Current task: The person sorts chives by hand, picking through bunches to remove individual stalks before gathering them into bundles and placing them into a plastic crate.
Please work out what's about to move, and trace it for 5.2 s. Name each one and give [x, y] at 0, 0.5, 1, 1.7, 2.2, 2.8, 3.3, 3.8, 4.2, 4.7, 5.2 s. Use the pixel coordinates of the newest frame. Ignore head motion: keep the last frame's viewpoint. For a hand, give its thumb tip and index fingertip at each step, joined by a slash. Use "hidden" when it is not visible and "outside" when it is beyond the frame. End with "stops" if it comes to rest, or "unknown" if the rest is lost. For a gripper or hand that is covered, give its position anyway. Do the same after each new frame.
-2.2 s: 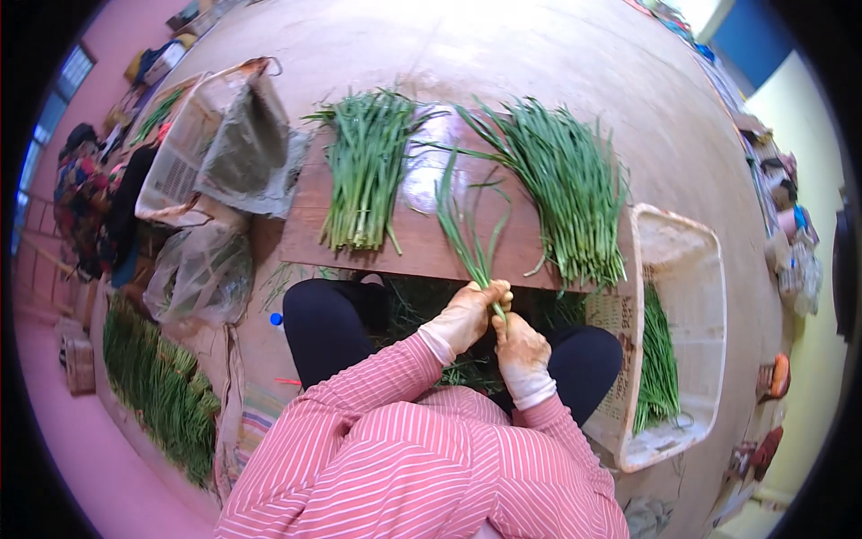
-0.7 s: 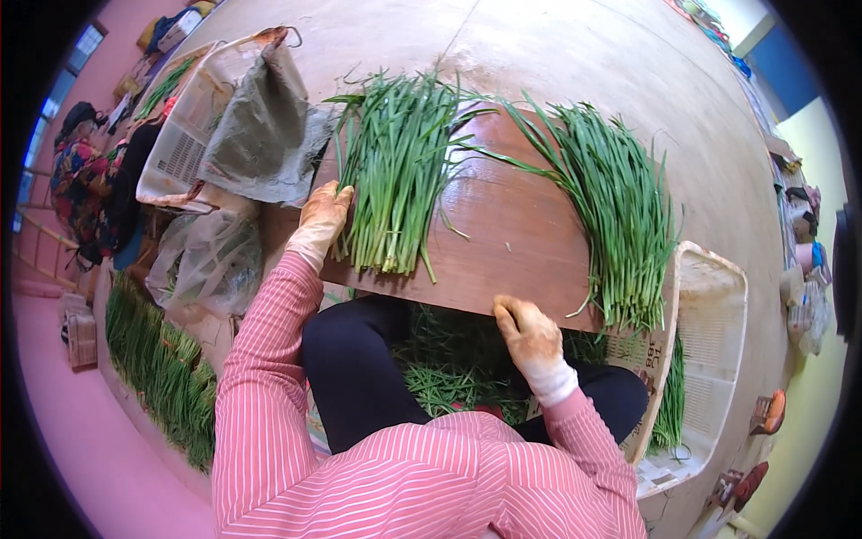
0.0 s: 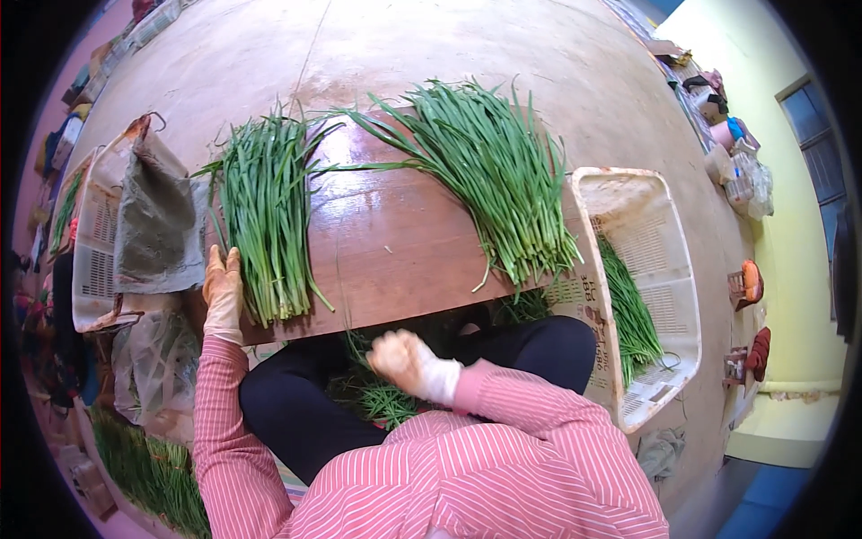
small bunch of green chives: hidden hidden hidden [384, 273] [384, 268] [357, 237] [393, 239] [426, 248] [423, 247] [425, 251] [428, 253]
left hand: [233, 250]/[212, 245] [337, 246]/[328, 223] [399, 285]/[403, 285] [410, 302]/[424, 304] [399, 296]/[419, 300] [393, 281]/[415, 270] [418, 278]/[432, 289] [433, 283]/[443, 296] [441, 298]/[441, 304] [432, 285]/[453, 296] [421, 284]/[448, 288]
right hand: [383, 364]/[383, 362] [460, 279]/[475, 285] [499, 266]/[518, 260] [440, 345]/[436, 364] [425, 389]/[434, 399] [489, 237]/[506, 227] [436, 316]/[434, 302] [414, 410]/[412, 400] [438, 266]/[454, 256] [444, 246]/[461, 235] [441, 305]/[438, 293]

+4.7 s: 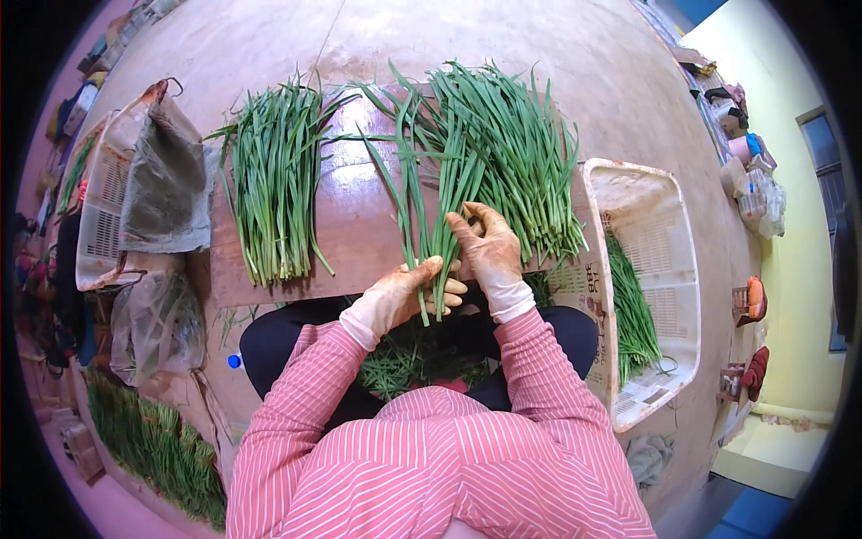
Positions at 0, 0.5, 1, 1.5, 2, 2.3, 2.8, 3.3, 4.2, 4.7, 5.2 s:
small bunch of green chives: [431, 222] [433, 223] [422, 213] [431, 205] [434, 194] [432, 191] [424, 191] [419, 206] [405, 180] [245, 159] hidden
left hand: [435, 256]/[455, 270] [424, 253]/[451, 261] [427, 256]/[440, 259] [443, 262]/[452, 265] [451, 263]/[459, 270] [455, 261]/[461, 263] [451, 251]/[463, 257] [451, 246]/[460, 243] [442, 233]/[402, 227] [269, 193]/[267, 186] [253, 204]/[229, 195]
right hand: [450, 218]/[469, 210] [442, 274]/[440, 262] [454, 290]/[471, 287] [430, 302]/[442, 298] [444, 304]/[459, 301] [455, 297]/[459, 300] [460, 290]/[468, 299] [425, 341]/[425, 330] [422, 290]/[426, 302] [338, 297]/[340, 268] [380, 268]/[380, 252]

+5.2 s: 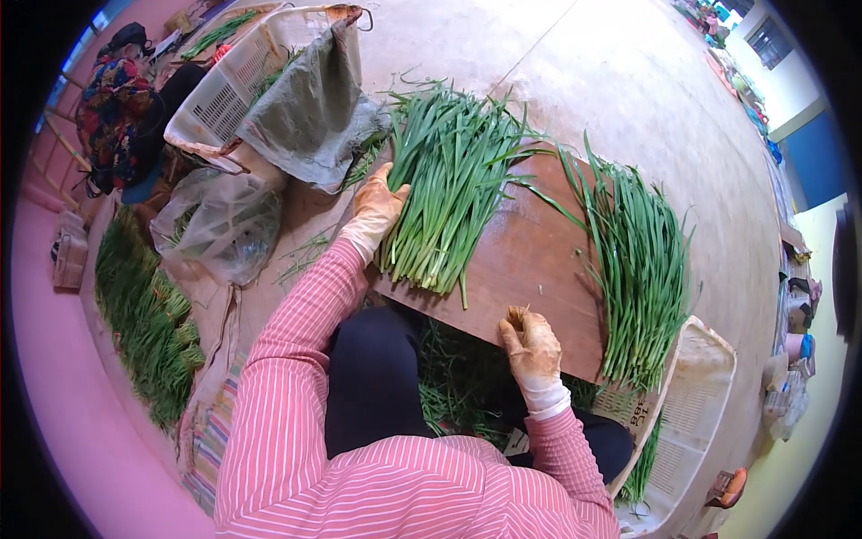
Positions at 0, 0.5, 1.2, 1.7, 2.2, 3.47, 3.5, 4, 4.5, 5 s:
left hand: [406, 187]/[384, 162] [429, 180]/[414, 155] unknown
right hand: [507, 324]/[514, 311] [498, 272]/[503, 261] [434, 331]/[448, 331] [470, 273]/[488, 282] [451, 283]/[464, 287] [455, 285]/[467, 289] [455, 285]/[466, 290] [482, 319]/[490, 321] [450, 285]/[463, 295] [456, 281]/[469, 289]

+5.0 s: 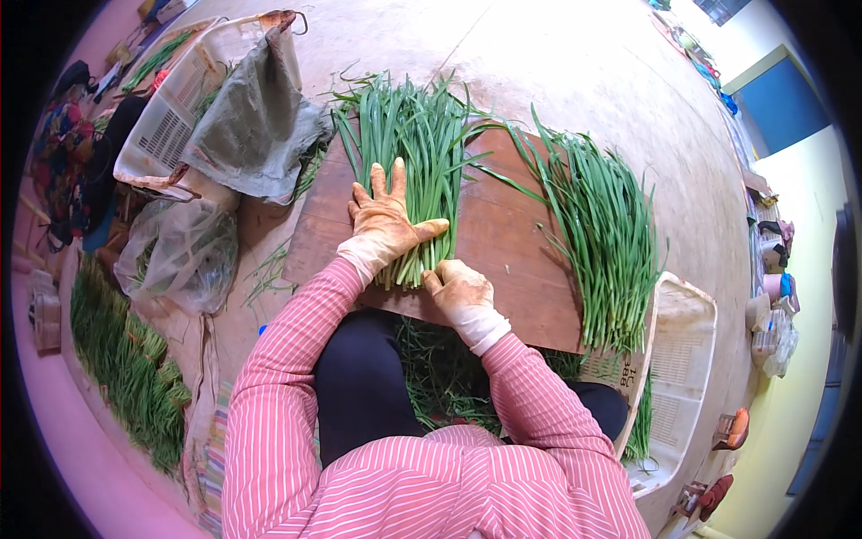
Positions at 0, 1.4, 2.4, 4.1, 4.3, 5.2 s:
bunch of green chives: hidden hidden hidden [548, 276] [529, 267] [519, 269]
left hand: [443, 228]/[393, 161] [460, 288]/[454, 303] [429, 188]/[396, 140] [542, 316]/[542, 325] [526, 302]/[533, 313] [525, 298]/[535, 307]
right hand: [423, 274]/[437, 279] [445, 347]/[448, 370] [482, 314]/[489, 310] [538, 360]/[520, 367] [517, 372]/[519, 372] [525, 335]/[521, 329]

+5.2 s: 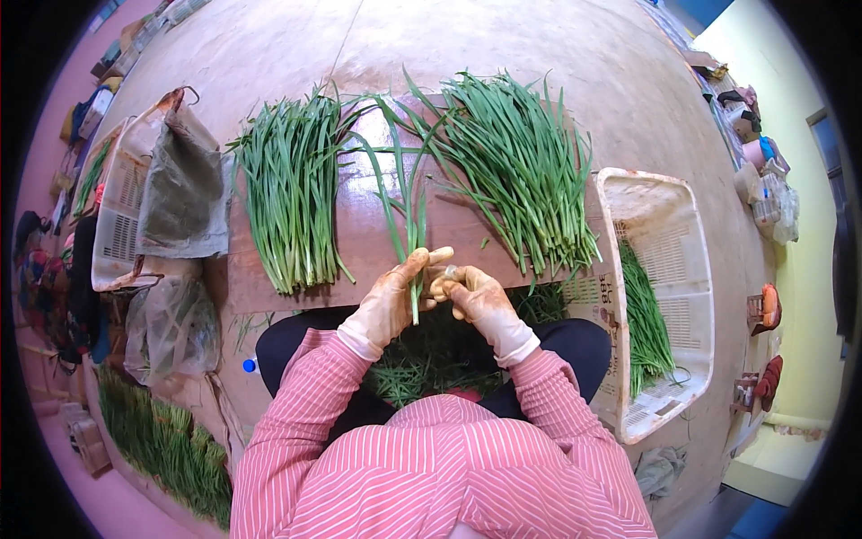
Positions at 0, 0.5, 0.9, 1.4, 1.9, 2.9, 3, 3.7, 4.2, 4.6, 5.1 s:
bunch of green chives: [408, 226] [372, 219] [400, 217] [388, 219] [420, 222] [425, 226] [418, 222] [428, 219] [419, 208] [398, 214] [417, 212]
left hand: [419, 251]/[446, 256] [396, 234]/[418, 236] [429, 248]/[448, 256] [413, 243]/[426, 253] [451, 263]/[465, 273] [443, 273]/[455, 278] [434, 259]/[443, 262] [452, 268]/[465, 274] [427, 252]/[447, 251] [425, 244]/[443, 242] [440, 255]/[454, 256]
right hand: [443, 287]/[440, 282] [453, 349]/[460, 343] [493, 253]/[500, 247] [488, 282]/[497, 273] [459, 292]/[469, 296] [434, 310]/[443, 314] [430, 325]/[445, 325] [450, 295]/[467, 301] [507, 248]/[526, 243] [468, 274]/[478, 281] [460, 310]/[459, 320]

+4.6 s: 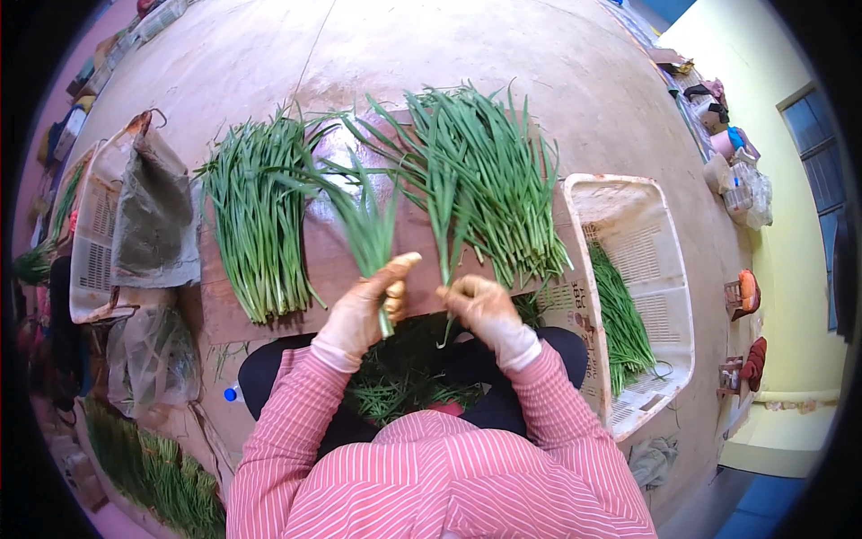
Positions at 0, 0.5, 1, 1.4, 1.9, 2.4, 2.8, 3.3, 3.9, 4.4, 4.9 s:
bunch of green chives: [368, 236] [387, 233] [375, 223] [396, 238] [391, 243] [350, 221] [382, 236] [394, 241] [393, 234] [393, 236] [406, 241]
left hand: [396, 265]/[415, 261] [412, 276]/[426, 275] [405, 265]/[419, 264] [421, 286]/[431, 284] [419, 293]/[430, 292] [379, 255]/[396, 245] [416, 286]/[428, 287] [414, 284]/[435, 286] [423, 289]/[440, 280] [427, 300]/[432, 303] [443, 319]/[445, 326]
right hand: [441, 292]/[452, 297] [435, 328]/[435, 337] [494, 260]/[509, 262] [428, 330]/[442, 335] [433, 320]/[428, 328] [502, 246]/[517, 249] [436, 317]/[453, 320] [429, 321]/[435, 326] [439, 321]/[435, 322] [423, 283]/[439, 279] [421, 292]/[420, 301]

